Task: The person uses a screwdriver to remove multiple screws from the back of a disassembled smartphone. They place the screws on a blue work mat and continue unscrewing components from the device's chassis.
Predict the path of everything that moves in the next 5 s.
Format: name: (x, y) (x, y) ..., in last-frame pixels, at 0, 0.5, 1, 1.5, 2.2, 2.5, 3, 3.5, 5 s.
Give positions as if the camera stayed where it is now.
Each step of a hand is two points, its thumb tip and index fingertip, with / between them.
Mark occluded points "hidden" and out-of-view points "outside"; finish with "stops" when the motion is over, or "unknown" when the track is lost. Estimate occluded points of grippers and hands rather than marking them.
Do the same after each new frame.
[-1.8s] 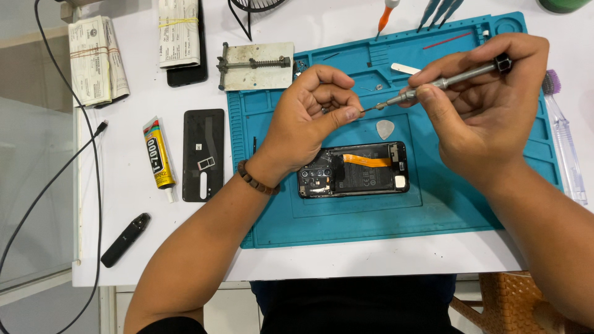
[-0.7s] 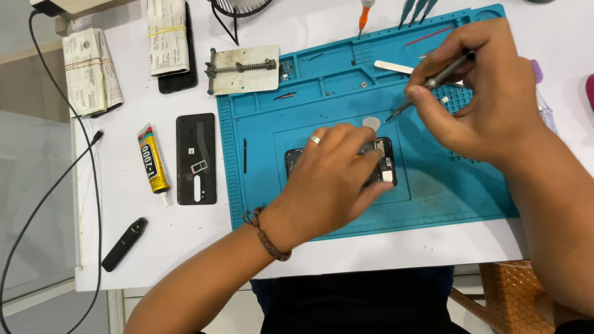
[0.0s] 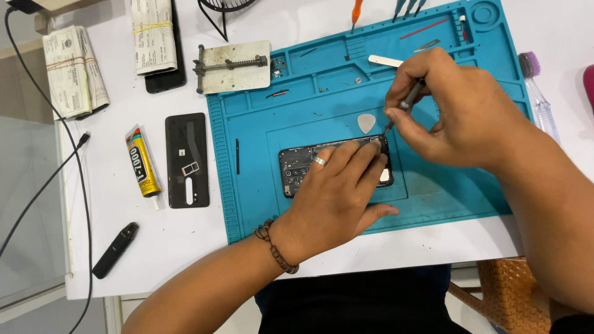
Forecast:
silver precision screwdriver: (410, 97) (412, 96) (405, 104) (400, 111) (399, 110) (397, 111) (400, 111) (398, 109) (407, 98)
left hand: (398, 214)/(381, 159) (398, 214)/(383, 157) (405, 234)/(381, 158) (406, 235)/(379, 158) (402, 234)/(380, 159) (401, 234)/(379, 157) (403, 236)/(378, 161) (400, 235)/(378, 159) (310, 88)/(318, 96)
right hand: (394, 114)/(402, 85) (398, 106)/(409, 77) (389, 121)/(398, 91) (383, 123)/(389, 101) (372, 122)/(407, 95) (385, 121)/(400, 102) (376, 121)/(410, 98) (380, 125)/(400, 101) (386, 105)/(405, 85)

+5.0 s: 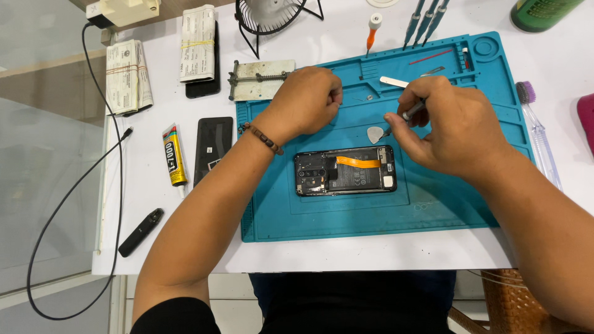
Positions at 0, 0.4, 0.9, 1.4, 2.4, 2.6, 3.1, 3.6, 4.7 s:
silver precision screwdriver: (410, 112) (409, 113) (412, 109) (417, 101) (410, 114) (409, 116) (430, 107) (414, 120) (388, 145)
opened smartphone with orange flex cable: (345, 171) (345, 171) (345, 171) (345, 171) (345, 171) (345, 171) (345, 171) (346, 168) (321, 157)
left hand: (327, 101)/(333, 109) (332, 97)/(332, 106) (333, 102)/(335, 103) (341, 134)/(336, 109) (340, 132)/(329, 115) (340, 131)/(329, 116) (361, 149)/(350, 121) (360, 197)/(368, 151) (343, 180)/(358, 160)
right hand: (391, 117)/(408, 101) (391, 118)/(408, 102) (394, 111)/(417, 90) (405, 101)/(446, 82) (390, 124)/(442, 105) (388, 129)/(437, 113) (410, 104)/(453, 87) (397, 124)/(416, 105) (376, 154)/(378, 136)

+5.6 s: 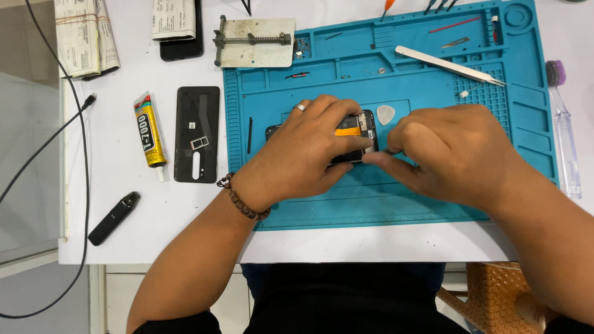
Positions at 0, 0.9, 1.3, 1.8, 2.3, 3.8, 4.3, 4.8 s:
silver precision screwdriver: (391, 150) (398, 147) (396, 145) (395, 142) (392, 145) (393, 140) (439, 114) (435, 118)
left hand: (356, 164)/(368, 147) (343, 74)/(341, 80) (342, 71)/(342, 85) (331, 76)/(338, 88) (326, 79)/(336, 79) (345, 123)/(340, 98) (346, 129)/(342, 107) (345, 128)/(338, 109)
right hand: (367, 157)/(403, 147) (375, 147)/(406, 141) (377, 147)/(408, 141) (389, 150)/(398, 134) (377, 147)/(397, 131) (384, 150)/(394, 130) (415, 121)/(495, 105) (413, 126)/(489, 112)

